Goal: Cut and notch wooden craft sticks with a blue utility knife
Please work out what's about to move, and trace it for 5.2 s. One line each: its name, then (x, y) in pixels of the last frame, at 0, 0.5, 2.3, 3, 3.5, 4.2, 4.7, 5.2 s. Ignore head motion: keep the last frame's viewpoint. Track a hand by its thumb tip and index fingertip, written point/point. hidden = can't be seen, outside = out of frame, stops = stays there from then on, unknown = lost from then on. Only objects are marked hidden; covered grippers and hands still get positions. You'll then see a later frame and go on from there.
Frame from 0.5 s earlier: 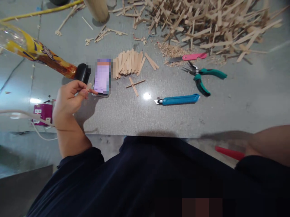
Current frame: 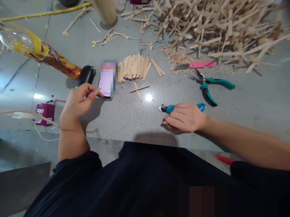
blue utility knife: (182, 108) (182, 108) (179, 107) (182, 99) (178, 104) (179, 108) (179, 107) (181, 101)
wooden craft stick: hidden (94, 87) (112, 100) (154, 95) (160, 99) (163, 107) (162, 106) (161, 100)

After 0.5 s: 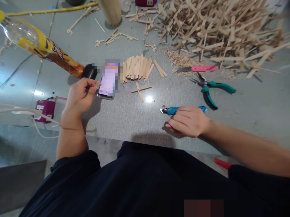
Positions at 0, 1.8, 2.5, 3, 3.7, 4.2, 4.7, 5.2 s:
blue utility knife: (184, 110) (180, 109) (184, 101) (179, 105) (180, 110) (180, 109) (183, 103) (181, 105)
wooden craft stick: (97, 86) (114, 99) (156, 95) (162, 100) (165, 108) (164, 107) (163, 101) (164, 101)
left hand: (97, 88)/(96, 89) (117, 101)/(113, 99) (158, 97)/(158, 101) (164, 106)/(162, 111) (171, 116)/(161, 122) (172, 115)/(161, 122) (169, 100)/(160, 114) (169, 105)/(160, 114)

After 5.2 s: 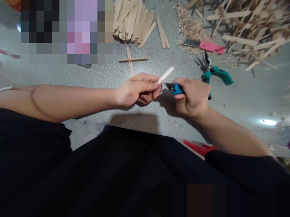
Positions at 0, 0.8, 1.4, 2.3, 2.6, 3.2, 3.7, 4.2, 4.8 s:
blue utility knife: (178, 89) (175, 92) (175, 90) (176, 91) (175, 91) (175, 91) (176, 91) (176, 90) (174, 95)
left hand: (169, 84)/(152, 97) (162, 90)/(148, 99) (162, 90)/(147, 96) (161, 90)/(145, 94) (162, 90)/(145, 95) (163, 92)/(147, 97) (162, 90)/(145, 96) (161, 92)/(144, 97) (165, 90)/(145, 97)
right hand: (176, 98)/(167, 85) (169, 101)/(165, 88) (165, 99)/(166, 79) (169, 99)/(163, 84) (170, 99)/(163, 85) (166, 99)/(163, 80) (175, 100)/(166, 83) (175, 99)/(165, 87) (174, 92)/(169, 107)

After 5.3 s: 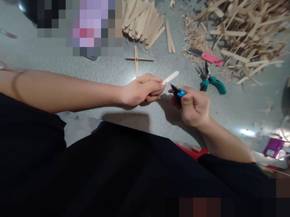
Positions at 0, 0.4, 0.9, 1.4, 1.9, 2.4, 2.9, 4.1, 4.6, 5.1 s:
wooden craft stick: (165, 81) (166, 82) (166, 84) (165, 85) (164, 83) (164, 85) (164, 87) (165, 82) (165, 83) (163, 77)
left hand: (165, 86)/(151, 93) (164, 88)/(150, 94) (164, 89)/(148, 94) (164, 93)/(148, 97) (161, 89)/(147, 94) (159, 92)/(146, 96) (165, 95)/(146, 99) (164, 88)/(148, 94) (165, 89)/(158, 88) (171, 84)/(155, 81)
right hand: (184, 95)/(168, 98) (179, 98)/(167, 95) (177, 100)/(165, 94) (170, 103)/(164, 87) (175, 102)/(165, 89) (175, 103)/(164, 90) (172, 104)/(164, 89) (166, 103)/(171, 83) unknown

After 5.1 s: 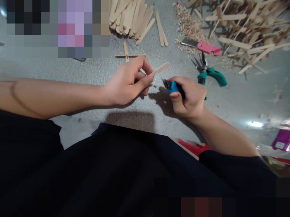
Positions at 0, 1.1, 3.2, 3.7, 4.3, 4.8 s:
blue utility knife: (174, 89) (189, 80) hidden (188, 75) (193, 101) (194, 98)
wooden craft stick: (154, 73) (155, 90) (153, 89) (154, 88) (155, 83) (155, 83)
left hand: (162, 80)/(147, 78) (155, 93)/(150, 93) (149, 110)/(155, 98) (142, 115)/(161, 95) (144, 116)/(160, 92) (145, 117)/(161, 93)
right hand: (170, 96)/(164, 83) (178, 94)/(173, 77) unknown

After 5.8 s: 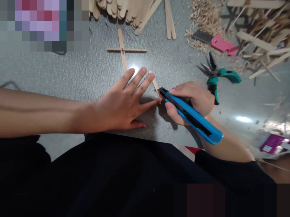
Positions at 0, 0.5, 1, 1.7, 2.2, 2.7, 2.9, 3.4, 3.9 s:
blue utility knife: (191, 116) (188, 119) (188, 123) (187, 121) (191, 120) (199, 121) (193, 121) (190, 119) (190, 120)
left hand: (146, 123)/(160, 98) (146, 122)/(160, 95) (148, 121)/(159, 94) (145, 122)/(155, 98) (150, 121)/(163, 92) (145, 122)/(161, 98) (146, 120)/(162, 97) (147, 122)/(164, 94) (150, 126)/(164, 94)
right hand: (166, 103)/(166, 96) (164, 104)/(166, 99) (164, 100)/(162, 100) (166, 102)/(160, 99) (168, 102)/(167, 98) (177, 107)/(178, 96) (173, 103)/(174, 99) (169, 103)/(170, 99) (169, 103)/(169, 98)

